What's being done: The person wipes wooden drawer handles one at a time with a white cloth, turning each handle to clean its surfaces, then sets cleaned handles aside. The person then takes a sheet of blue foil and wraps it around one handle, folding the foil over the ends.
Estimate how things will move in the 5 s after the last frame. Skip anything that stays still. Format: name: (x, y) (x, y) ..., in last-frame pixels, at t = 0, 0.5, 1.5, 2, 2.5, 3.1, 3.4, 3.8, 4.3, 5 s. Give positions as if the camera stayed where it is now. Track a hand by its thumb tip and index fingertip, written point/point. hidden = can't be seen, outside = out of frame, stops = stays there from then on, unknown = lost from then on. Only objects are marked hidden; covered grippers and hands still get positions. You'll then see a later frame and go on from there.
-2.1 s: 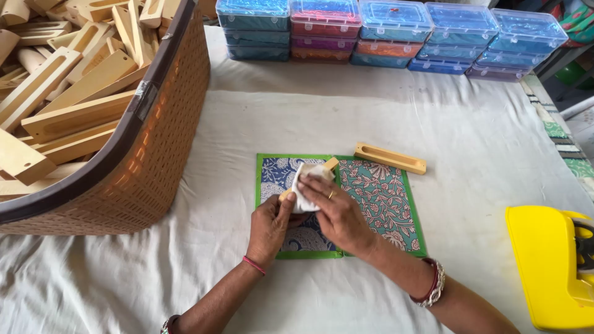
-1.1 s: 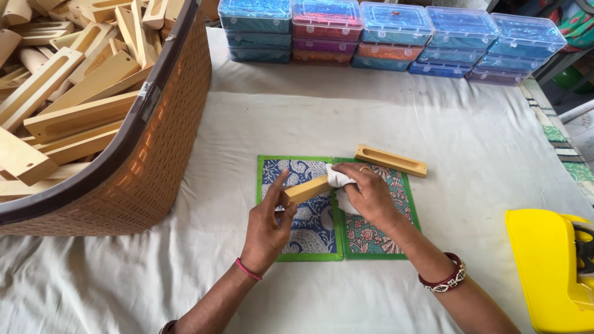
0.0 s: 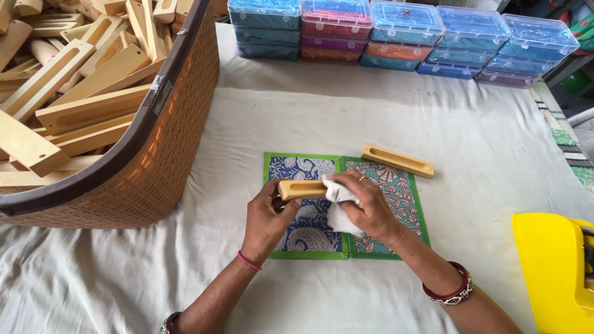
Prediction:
grooved wooden handle: (314, 189) (328, 195) (325, 195) (323, 192) (318, 194) (331, 191) (321, 192) (322, 198) stops
white cloth: (342, 204) (339, 206) (346, 205) (346, 203) (314, 201) (314, 202) (344, 196) (353, 190) (340, 195) (353, 195)
left hand: (297, 199)/(291, 185) (312, 213)/(311, 189) (307, 213)/(306, 191) (313, 208)/(305, 186) (302, 212)/(299, 188) (302, 224)/(297, 173) (305, 208)/(291, 173) (302, 194)/(315, 196) (306, 197)/(314, 191) (311, 196)/(317, 191)
right hand: (336, 201)/(326, 181) (340, 210)/(337, 198) (328, 203)/(329, 197) (339, 198)/(340, 184) (315, 212)/(306, 190) (308, 225)/(302, 200) (337, 194)/(332, 173) (349, 178)/(349, 164) (344, 196)/(335, 194) (351, 186)/(347, 178)

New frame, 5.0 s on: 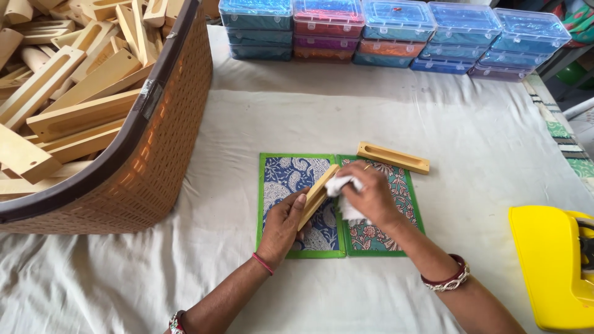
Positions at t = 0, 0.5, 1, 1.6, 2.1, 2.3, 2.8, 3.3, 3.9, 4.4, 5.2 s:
grooved wooden handle: (316, 197) (335, 179) (330, 180) (330, 185) (318, 169) (325, 174) (317, 165) (325, 182) (331, 172) (330, 181) (327, 173)
white cloth: (345, 193) (359, 174) (348, 161) (357, 163) (323, 184) (334, 172) (315, 195) (354, 167) (326, 189) (363, 153) (328, 195)
left hand: (303, 196)/(310, 191) (330, 173)/(336, 176) (311, 161)/(333, 175) (329, 172)/(340, 187) (310, 160)/(323, 168) (319, 163)/(329, 177) (308, 155)/(321, 168) (323, 168)/(332, 174) (319, 160)/(342, 176) (328, 169)/(335, 185) (321, 163)/(335, 173)
right hand: (343, 184)/(339, 177) (355, 158)/(356, 141) (346, 167)/(347, 145) (364, 166)/(356, 150) (327, 198)/(315, 185) (341, 184)/(325, 173) (322, 213)/(308, 205) (357, 167)/(345, 154) (329, 204)/(312, 201) (361, 167)/(352, 160) (330, 207)/(325, 202)

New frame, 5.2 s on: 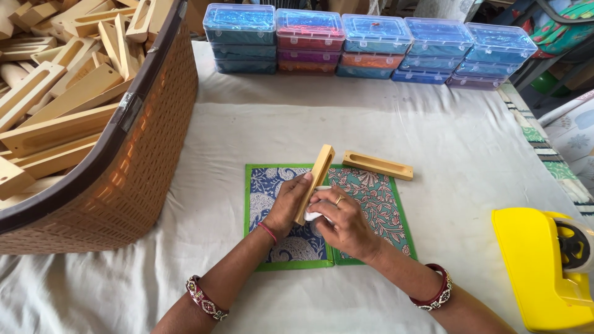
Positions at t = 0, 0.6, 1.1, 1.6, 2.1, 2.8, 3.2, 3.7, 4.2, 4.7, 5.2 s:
grooved wooden handle: (315, 184) (318, 195) (315, 190) (309, 184) (311, 198) (307, 205) (300, 183) (313, 200) (314, 194) (317, 197) (297, 179)
white cloth: (316, 206) (339, 178) (338, 186) (303, 209) (334, 175) (327, 184) (309, 201) (337, 174) (345, 170) (342, 183) (322, 204)
left hand: (308, 174)/(323, 183) (320, 186)/(325, 179) (313, 180)/(322, 188) (303, 176)/(317, 178) (303, 171)/(321, 196) (309, 175)/(324, 192) (295, 170)/(305, 162) (309, 174)/(329, 192) (311, 177)/(318, 201) (316, 181)/(323, 204) (286, 163)/(301, 183)
right hand: (318, 218)/(312, 213) (343, 184)/(336, 174) (338, 187)/(333, 171) (308, 227)/(295, 215) (338, 182)/(335, 163) (334, 188)/(328, 174) (320, 217)/(305, 205) (344, 181)/(336, 167) (346, 181)/(335, 169) (337, 188)/(337, 180) (330, 212)/(326, 207)

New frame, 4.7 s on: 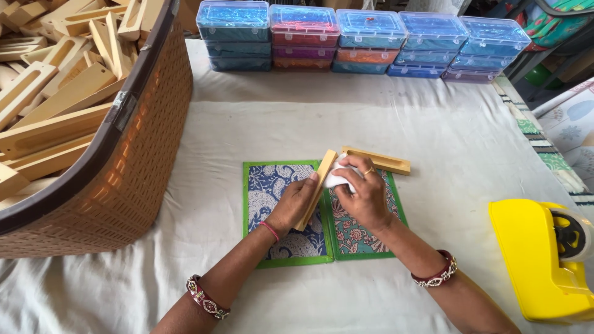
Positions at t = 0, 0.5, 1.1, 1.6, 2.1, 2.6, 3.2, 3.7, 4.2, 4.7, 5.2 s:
grooved wooden handle: (316, 190) (295, 173) (315, 183) (318, 188) (310, 188) (295, 177) (237, 151) (243, 156) stops
grooved wooden handle: (377, 161) (377, 161) (377, 161) (377, 161) (377, 161) (377, 161) (377, 160) (338, 176) stops
white cloth: (341, 176) (320, 197) (320, 180) (348, 178) (336, 178) (296, 215) (381, 161) (344, 172) (354, 206) (342, 213) (335, 206)
left hand: (314, 174)/(321, 197) (284, 157)/(299, 177) (302, 167)/(318, 193) (319, 177)/(324, 180) (311, 171)/(320, 177) (290, 160)/(308, 162) (235, 135)/(230, 130) (322, 200)/(315, 165) (321, 197)/(316, 185) (316, 197)/(314, 183) (320, 198)/(311, 188)
right hand: (335, 182)/(336, 173) (329, 206)/(324, 200) (328, 193)/(315, 185) (347, 164)/(342, 143) (331, 173)/(331, 149) (306, 232)/(287, 223) (379, 167)/(375, 146) (346, 186)/(333, 167) (345, 186)/(342, 185) (328, 200)/(328, 189) (327, 196)/(323, 185)

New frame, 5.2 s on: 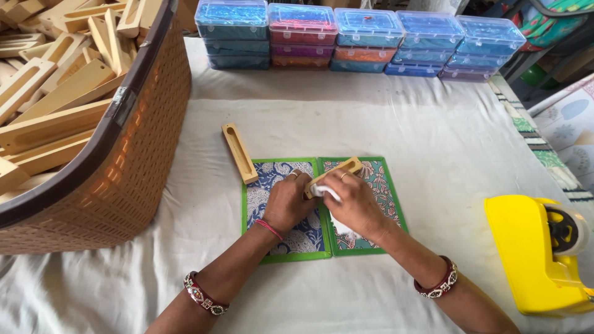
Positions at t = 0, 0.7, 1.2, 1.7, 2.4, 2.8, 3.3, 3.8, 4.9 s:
grooved wooden handle: (333, 177) (324, 170) (325, 169) (324, 173) (327, 175) (319, 167) (331, 176) stops
white cloth: (333, 204) (317, 187) (336, 176) (343, 180) (355, 174) (324, 195) (357, 169) (324, 192) (353, 181)
left hand: (318, 196)/(309, 186) (315, 196)/(312, 193) (303, 165)/(313, 190) (308, 171)/(314, 192) (308, 176)/(311, 191) (305, 182)/(314, 189) (315, 179)/(332, 191) (308, 168)/(317, 199) (313, 177)/(318, 195)
right hand: (325, 194)/(321, 183) (320, 195)/(312, 181) (336, 178)/(329, 158) (346, 169)/(338, 154) (362, 162)/(352, 149) (326, 195)/(313, 180) (364, 163)/(353, 151) (327, 195)/(317, 184) (352, 168)/(348, 162)

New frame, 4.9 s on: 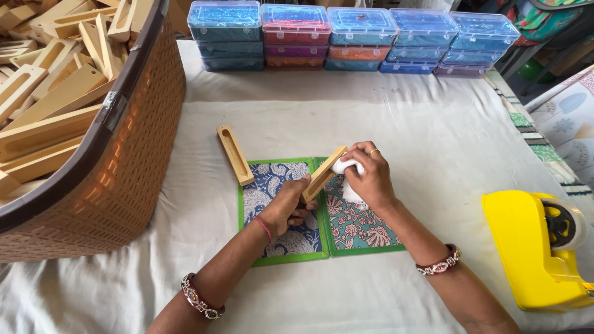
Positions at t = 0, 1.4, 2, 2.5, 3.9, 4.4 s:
white cloth: (349, 178) (332, 170) (362, 173) (347, 172) (363, 179) (315, 181)
left hand: (309, 175)/(315, 193) (308, 170)/(316, 189) (314, 176)/(321, 192) (309, 171)/(314, 195) (313, 175)/(318, 206) (294, 164)/(319, 174)
right hand: (348, 165)/(344, 159) (336, 174)/(329, 165) (354, 156)/(355, 145) (346, 162)/(345, 139) (355, 153)/(353, 151) (322, 192)/(312, 169)

